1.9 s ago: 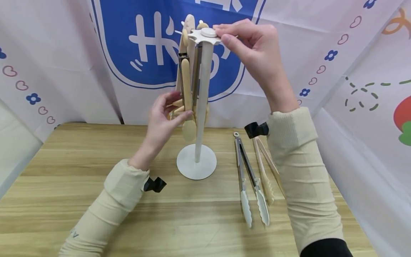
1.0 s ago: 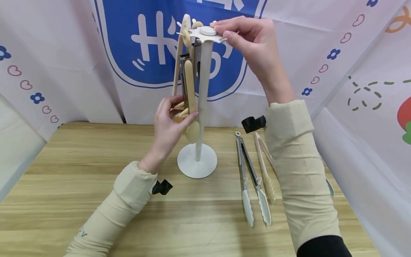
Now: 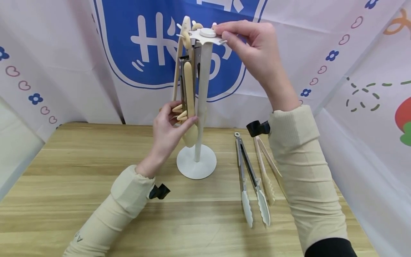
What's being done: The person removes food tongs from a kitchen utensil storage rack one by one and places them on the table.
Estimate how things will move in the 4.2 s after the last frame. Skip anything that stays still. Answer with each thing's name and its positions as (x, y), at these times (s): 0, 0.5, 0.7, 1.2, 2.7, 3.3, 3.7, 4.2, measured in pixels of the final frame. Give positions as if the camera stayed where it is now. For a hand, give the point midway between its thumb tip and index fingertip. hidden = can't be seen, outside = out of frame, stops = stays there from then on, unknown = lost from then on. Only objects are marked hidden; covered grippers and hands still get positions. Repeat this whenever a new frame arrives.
steel tongs with cream tips and rest feet: (188, 93) (187, 93) (186, 94) (181, 92) (153, 110) (145, 130) (141, 141) (140, 151)
left hand: (185, 111) (183, 112) (181, 112) (176, 110) (148, 124) (141, 135) (137, 144) (137, 153)
right hand: (216, 33) (207, 37) stops

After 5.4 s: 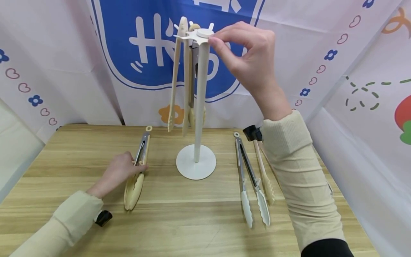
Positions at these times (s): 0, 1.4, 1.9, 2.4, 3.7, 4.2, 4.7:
steel tongs with cream tips and rest feet: (139, 166) (140, 171) (140, 171) (139, 175) stops
left hand: (136, 168) (138, 173) (139, 172) (147, 145) (174, 112) (178, 106) (178, 100)

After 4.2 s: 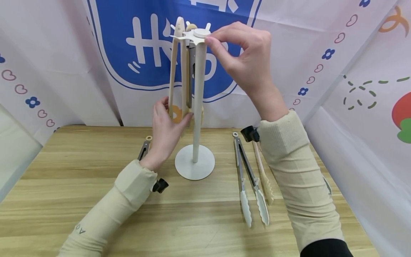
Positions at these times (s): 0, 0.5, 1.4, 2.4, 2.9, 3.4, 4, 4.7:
long beige plastic tongs: (178, 76) (178, 76) (172, 74) (159, 68) (152, 82) (144, 96) (133, 106) (122, 117)
left hand: (175, 106) (176, 100) (168, 94) (158, 92) (153, 104) (145, 113) (134, 121) (122, 129)

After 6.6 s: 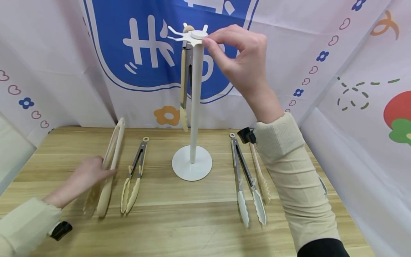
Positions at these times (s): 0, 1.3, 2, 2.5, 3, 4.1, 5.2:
long beige plastic tongs: (110, 165) (109, 178) (110, 179) (110, 179) (103, 213) stops
left hand: (106, 173) (108, 181) (108, 181) (109, 181) (122, 150) (161, 109) (182, 103)

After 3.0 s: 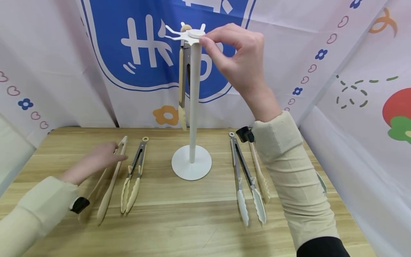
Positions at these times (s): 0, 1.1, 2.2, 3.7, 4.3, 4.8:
left hand: (121, 150) (160, 109) (180, 103) (180, 99) stops
right hand: (197, 40) (205, 43) (211, 41) (197, 45) stops

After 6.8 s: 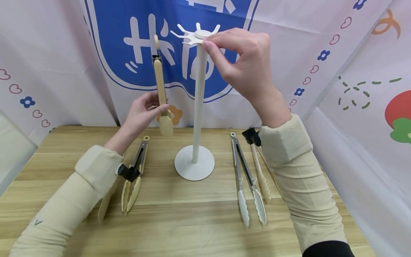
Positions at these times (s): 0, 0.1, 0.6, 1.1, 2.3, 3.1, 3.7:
steel tongs with yellow grips and rounded tips: (161, 87) (159, 88) (150, 94) (142, 98) (108, 111) (86, 126) (78, 138)
left hand: (162, 102) (160, 102) (150, 106) (142, 111) (104, 119) (83, 128) (77, 139)

